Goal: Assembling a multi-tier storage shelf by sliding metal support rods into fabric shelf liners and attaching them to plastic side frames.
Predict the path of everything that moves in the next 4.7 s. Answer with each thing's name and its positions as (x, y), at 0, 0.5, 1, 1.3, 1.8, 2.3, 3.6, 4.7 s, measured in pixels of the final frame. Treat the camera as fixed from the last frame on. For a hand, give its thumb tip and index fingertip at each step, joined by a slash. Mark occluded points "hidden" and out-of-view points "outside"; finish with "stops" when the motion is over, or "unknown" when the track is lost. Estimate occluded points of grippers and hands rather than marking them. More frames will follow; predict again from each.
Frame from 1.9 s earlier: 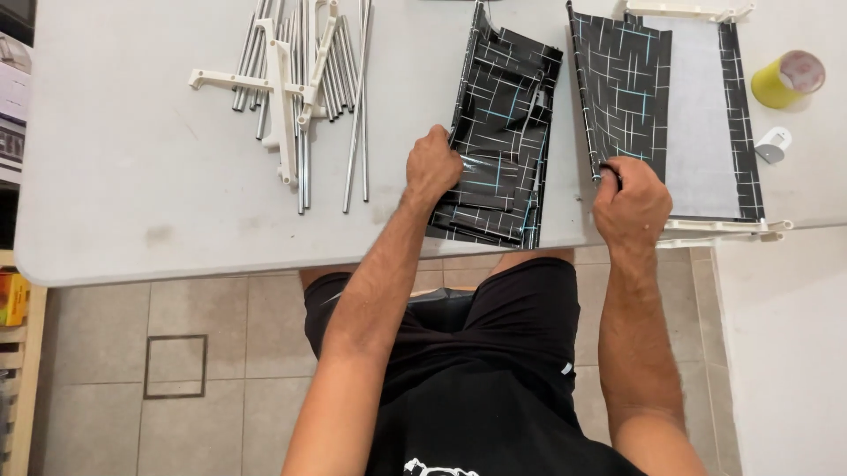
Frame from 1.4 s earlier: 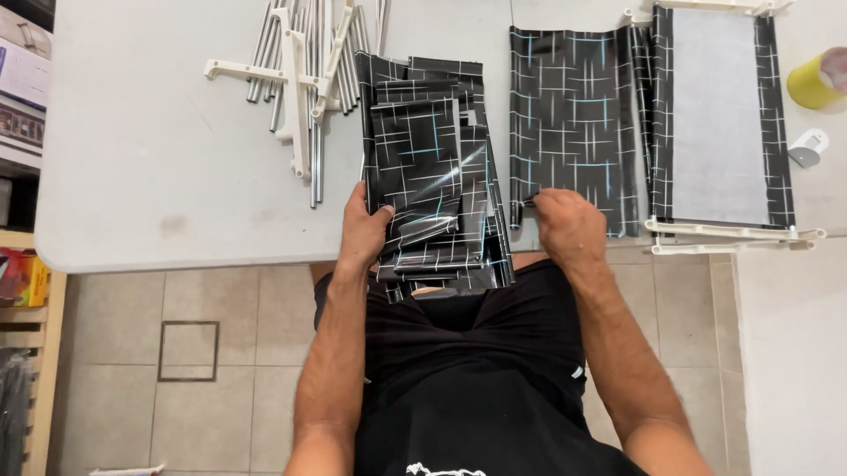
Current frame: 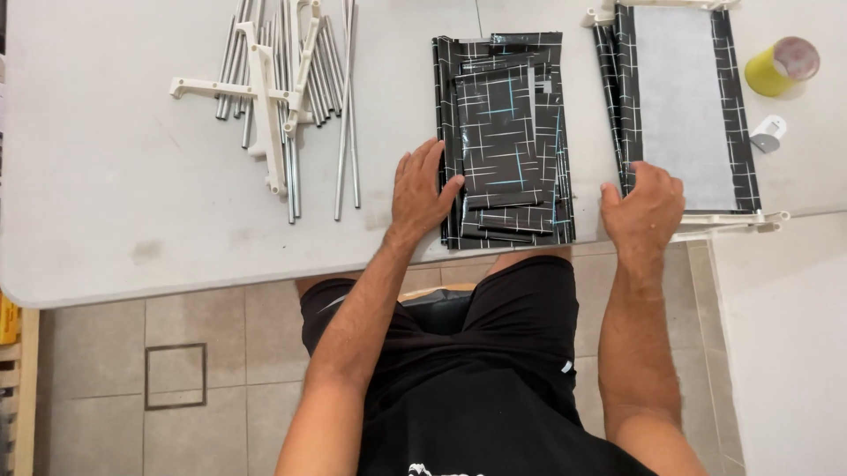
black patterned liner with grey backing: (686, 110) (679, 108) (765, 77) (788, 111) (391, 208) (291, 374) (273, 393) (288, 386)
white plastic side frame: (715, 218) (702, 219) (783, 214) (732, 186) (545, 323) (521, 355) (443, 345) (448, 336)
white plastic side frame: (675, 3) outside (566, 20) (473, 40) (223, 93) (172, 375) (141, 405) (176, 408)
left hand: (462, 176)/(442, 144) (456, 179)/(443, 151) (455, 178)/(442, 152) (450, 176)/(436, 147) (203, 277)/(186, 247) (419, 354)/(426, 332) (437, 355)/(421, 351) (426, 337)/(418, 340)
right hand: (602, 189)/(629, 168) (626, 190)/(638, 179) (696, 172)/(712, 165) (757, 181)/(776, 175) (609, 324)/(618, 317) (489, 357)/(477, 345) (412, 364)/(453, 343) (411, 345)/(444, 327)

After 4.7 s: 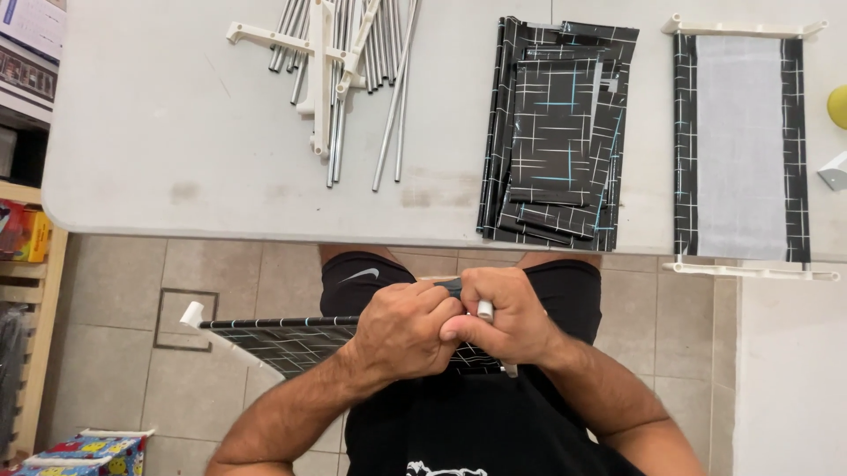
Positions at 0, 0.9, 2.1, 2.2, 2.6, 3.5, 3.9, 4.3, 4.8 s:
black patterned liner with grey backing: (331, 344) (371, 402) (298, 341) (297, 342) (303, 327) (326, 299) (370, 333) (379, 367) (403, 371)
white plastic side frame: (492, 324) (460, 390) (493, 352) (493, 352) (495, 338) (518, 307) (493, 290) (503, 313) (489, 290)
white plastic side frame: (225, 344) hidden (188, 343) (187, 344) (190, 330) (186, 307) (198, 326) (192, 334) (184, 345)
left hand: (456, 321)/(445, 323) (455, 307)/(452, 308) (465, 348)/(444, 333) (465, 352)/(444, 333) (470, 334)/(446, 313) (484, 290)/(467, 266) (445, 219)/(421, 228) (453, 201)/(429, 234) (471, 339)/(454, 306)
right hand: (440, 327)/(475, 315) (453, 418)/(448, 399) (444, 359)/(486, 347) (444, 356)/(487, 347) (450, 336)/(484, 325) (458, 294)/(509, 280) (497, 344)/(467, 243) (529, 411)/(485, 344) (479, 323)/(497, 295)

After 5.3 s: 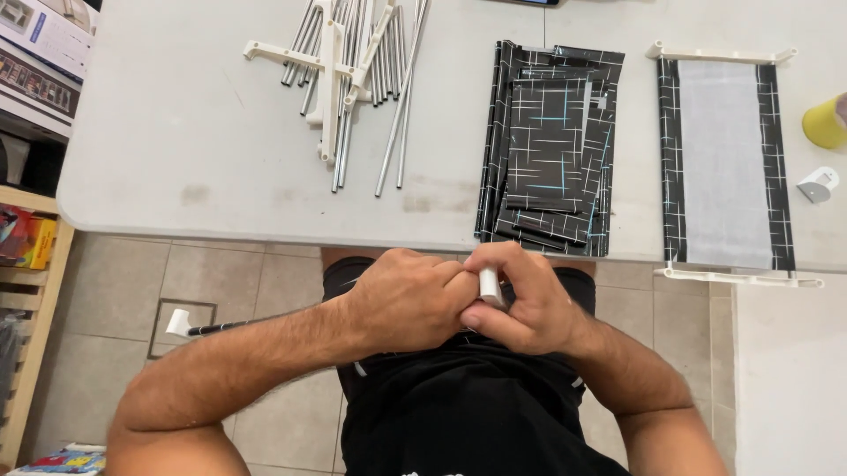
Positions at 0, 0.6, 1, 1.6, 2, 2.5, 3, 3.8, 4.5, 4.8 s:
black patterned liner with grey backing: (390, 354) (385, 355) (385, 359) (378, 362) (385, 329) (386, 374) (379, 358) (387, 353) (369, 343) (391, 399)
white plastic side frame: (491, 288) (503, 294) (507, 298) (511, 298) (481, 257) (505, 325) (496, 305) (506, 297) (392, 295) (450, 334)
white plastic side frame: (180, 324) (208, 310) (196, 321) (189, 329) (261, 360) (261, 425) (317, 382) (209, 338) (306, 418) (322, 424)
left hand: (471, 303)/(455, 293) (475, 312)/(466, 299) (480, 318)/(474, 300) (484, 320)/(473, 304) (446, 254)/(424, 251) (452, 253)/(435, 263) (473, 314)/(451, 294) (474, 311)/(449, 297) (390, 206)/(363, 240) (453, 275)/(424, 290)
right hand: (466, 312)/(470, 263) (461, 317)/(489, 290) (461, 318)/(495, 296) (465, 324)/(504, 303) (482, 329)/(475, 228) (488, 381)/(487, 338) (480, 301)/(457, 289) (451, 320)/(486, 289) (494, 376)/(473, 363) (455, 407)/(456, 397)

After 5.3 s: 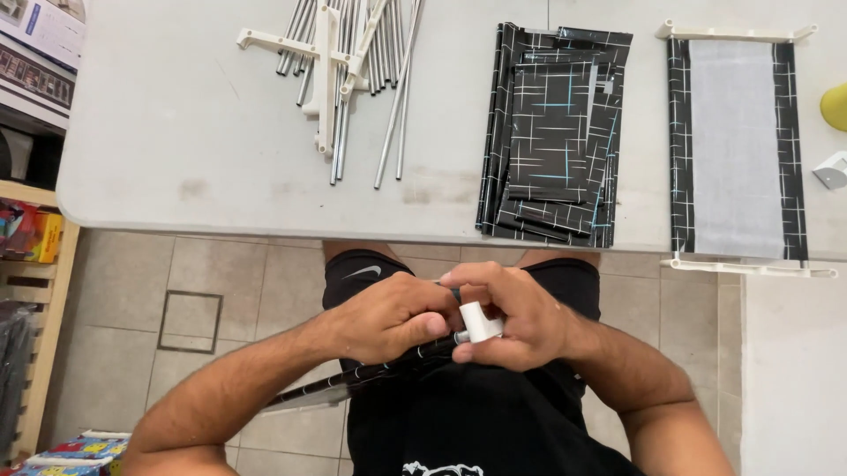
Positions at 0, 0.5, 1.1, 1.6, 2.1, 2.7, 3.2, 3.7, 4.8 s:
black patterned liner with grey backing: (357, 377) (374, 375) (400, 364) (387, 363) (381, 367) (366, 366) (399, 329) (440, 292) (577, 141)
white plastic side frame: (479, 323) (483, 323) (478, 305) (504, 299) (536, 182) (389, 69) stops
white plastic side frame: (270, 395) (204, 364) (230, 333) (218, 341) (215, 340) (210, 342) (275, 350) (301, 352) (172, 396)
left hand: (449, 323)/(443, 334) (466, 334)/(445, 326) (465, 314)/(441, 307) (465, 319)/(448, 310) (461, 329)/(426, 327) (460, 335)/(432, 325) (478, 266)/(454, 258) (299, 325)/(294, 316) (166, 361)/(184, 382)
right hand: (454, 352)/(446, 289) (458, 332)/(454, 328) (465, 319)/(444, 294) (450, 316)/(484, 306) (662, 126)/(637, 139) (381, 136)/(392, 103) (485, 288)/(475, 281) (563, 263)/(553, 254) (675, 49)/(675, 13)

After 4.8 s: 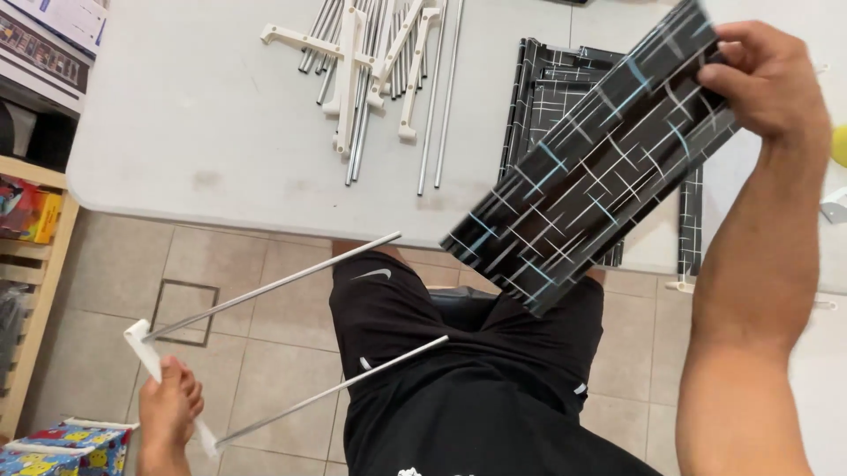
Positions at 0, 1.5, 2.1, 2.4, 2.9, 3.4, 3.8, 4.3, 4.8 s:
black patterned liner with grey backing: (596, 161) (566, 157) stops
white plastic side frame: (172, 390) (496, 221) (462, 275) (456, 294) (418, 303) (347, 341) (350, 346) (340, 332) (371, 259)
silver metal rod: (274, 284) (699, 270) (683, 280) (683, 264) (666, 264) (529, 163) (437, 106) (434, 99) (434, 99)
silver metal rod: (333, 389) (557, 305) (532, 309) (547, 357) (556, 387) (519, 451) (486, 452) (501, 415) (590, 306)
left hand: (168, 353)/(185, 376) (505, 262)/(498, 176) (522, 250)/(509, 246) (487, 203)/(485, 227) (435, 191)/(435, 213) (362, 241)/(366, 269) (368, 248)/(369, 276) (343, 234)/(350, 260) (333, 156)/(350, 157)
right hand: (697, 79)/(700, 46) (578, 240)/(591, 253) (522, 257)/(548, 265) (513, 238)/(530, 244) (532, 232)/(542, 235) (493, 242)/(487, 231) (429, 174)/(425, 172) (435, 246)/(423, 222) (505, 318)/(518, 312)

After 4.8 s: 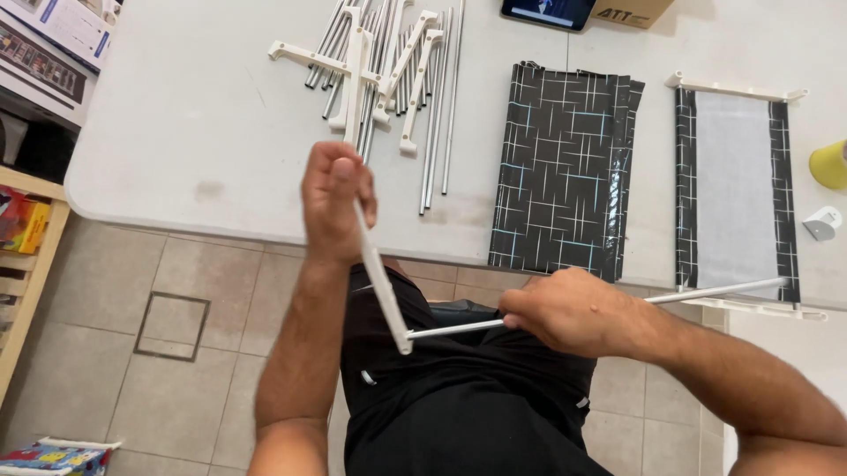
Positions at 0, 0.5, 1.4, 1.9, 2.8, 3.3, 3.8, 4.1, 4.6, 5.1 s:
black patterned liner with grey backing: (562, 172) (562, 172) (562, 172) (562, 172) (562, 172) (562, 172) (560, 174) (571, 173) (575, 164) (557, 131)
white plastic side frame: (376, 264) (484, 125) (399, 163) (331, 215) (385, 63) (400, 48) stops
silver metal rod: (596, 308) (601, 272) (622, 226) (462, 124) (445, 98) (454, 93) stops
left hand: (341, 162)/(356, 163) (467, 221)/(475, 223) (384, 198)/(395, 209) (343, 253)/(351, 259) (383, 129)/(366, 102) (456, 218)/(451, 189) (513, 266)/(496, 218) (515, 242)/(503, 192) (504, 226)/(503, 204) (480, 200)/(484, 196)
right hand: (507, 324)/(519, 319) (524, 259)/(540, 284) (517, 236)/(522, 236) (449, 164)/(446, 166) (444, 166)/(436, 138) (451, 152)/(453, 120) (596, 248)/(625, 224) (590, 248)/(618, 231) (615, 196)/(617, 201) (598, 188)/(614, 188)

